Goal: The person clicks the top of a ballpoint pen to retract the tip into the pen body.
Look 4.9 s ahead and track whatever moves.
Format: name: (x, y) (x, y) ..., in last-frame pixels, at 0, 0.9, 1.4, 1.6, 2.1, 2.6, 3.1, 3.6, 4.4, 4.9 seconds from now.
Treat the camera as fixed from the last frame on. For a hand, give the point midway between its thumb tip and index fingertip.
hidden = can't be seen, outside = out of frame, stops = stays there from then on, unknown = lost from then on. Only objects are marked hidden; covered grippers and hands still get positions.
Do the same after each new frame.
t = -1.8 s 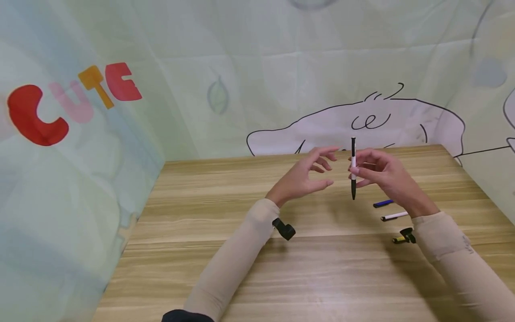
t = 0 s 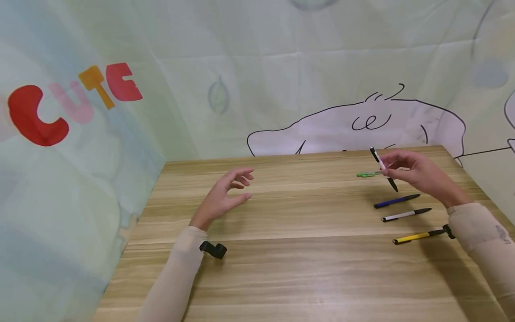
white and black ballpoint pen: (384, 169) (389, 176) (390, 180) (390, 180) (390, 185) stops
right hand: (369, 166) (371, 173) (370, 176) (371, 178) (369, 184) (370, 187) (370, 188) (374, 185) (375, 189) (378, 194)

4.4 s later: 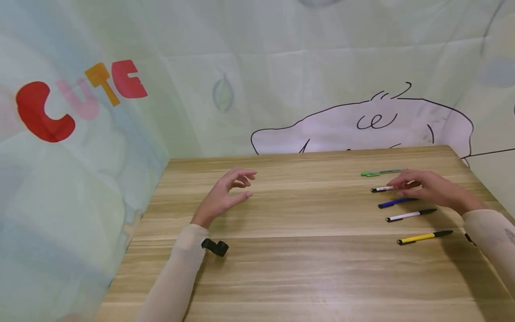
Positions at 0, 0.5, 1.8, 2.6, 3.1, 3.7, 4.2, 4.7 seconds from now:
blue ballpoint pen: (401, 200) (401, 200) (401, 200) (402, 201) (402, 200) (401, 191) (395, 184) (387, 181)
left hand: (245, 183) (244, 184) (244, 184) (246, 183) (247, 182) (257, 177) (270, 171) (285, 165)
right hand: (380, 189) (383, 194) (383, 199) (387, 202) (387, 201) (385, 190) (382, 185) (373, 181)

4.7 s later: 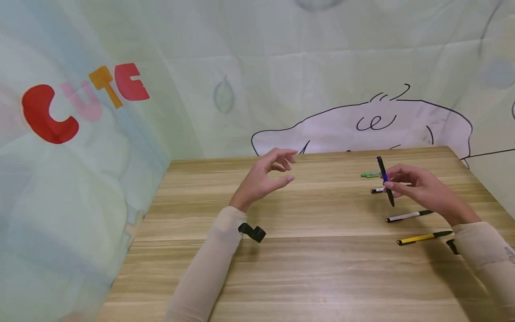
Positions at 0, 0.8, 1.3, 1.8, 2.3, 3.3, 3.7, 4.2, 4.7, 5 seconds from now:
blue ballpoint pen: (386, 182) (371, 175) (363, 172) (358, 169) (352, 170) (349, 168) (349, 169) (350, 173) (364, 175) (375, 177)
left hand: (285, 166) (314, 160) (328, 158) (336, 158) (342, 159) (342, 160) (341, 161) (325, 157) (299, 165) (282, 168)
right hand: (372, 182) (358, 175) (351, 173) (344, 171) (339, 170) (338, 168) (337, 169) (338, 176) (352, 179) (361, 180)

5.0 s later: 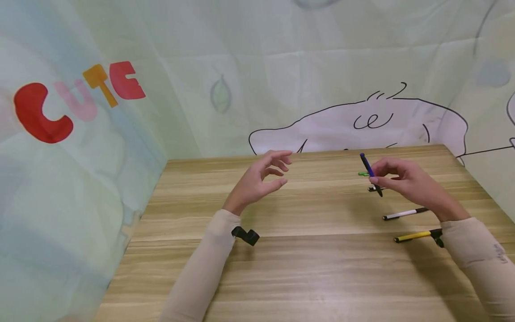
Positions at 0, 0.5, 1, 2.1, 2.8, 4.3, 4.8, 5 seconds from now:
blue ballpoint pen: (372, 175) (380, 178) (392, 179) (398, 190) (399, 197) stops
left hand: (280, 167) (266, 171) (256, 176) (245, 181) stops
right hand: (359, 179) (368, 181) (378, 180) (386, 190) (385, 199) (387, 201) (386, 207) (386, 209)

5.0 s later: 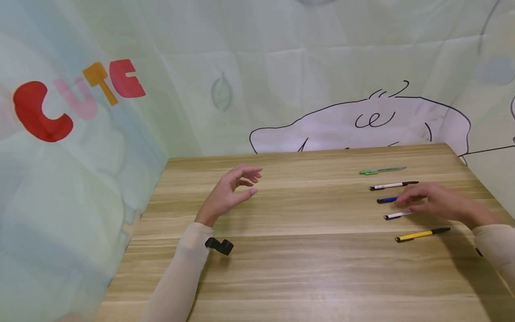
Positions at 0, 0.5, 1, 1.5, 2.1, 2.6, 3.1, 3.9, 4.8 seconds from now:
white and black ballpoint pen: (406, 213) (406, 213) (408, 213) (407, 205) (404, 189) (401, 180) (397, 176) (385, 171) (369, 166)
left hand: (250, 180) (248, 181) (251, 181) (254, 179) (261, 177) (272, 172) (284, 166) (307, 160) (327, 157)
right hand: (387, 209) (387, 214) (392, 215) (390, 205) (387, 188) (386, 180) (381, 175) (371, 170) (356, 166)

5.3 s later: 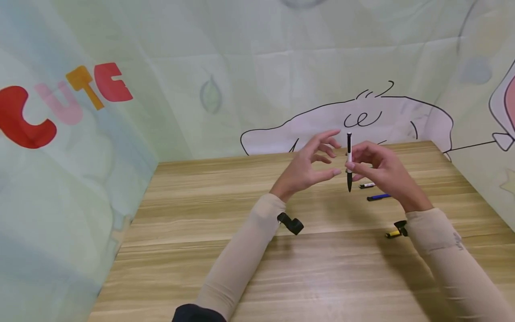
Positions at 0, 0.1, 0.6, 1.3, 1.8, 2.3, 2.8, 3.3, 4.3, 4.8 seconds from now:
white and black ballpoint pen: (349, 162) (348, 162) (344, 161) (343, 160) (343, 160) (342, 159) (349, 164) (355, 168) (377, 180) (385, 187)
left hand: (329, 152) (330, 151) (336, 151) (336, 151) (334, 152) (331, 149) (304, 154) (279, 160) (245, 174) (238, 179)
right hand: (338, 162) (337, 162) (334, 160) (332, 159) (332, 159) (331, 161) (336, 166) (343, 171) (365, 181) (371, 186)

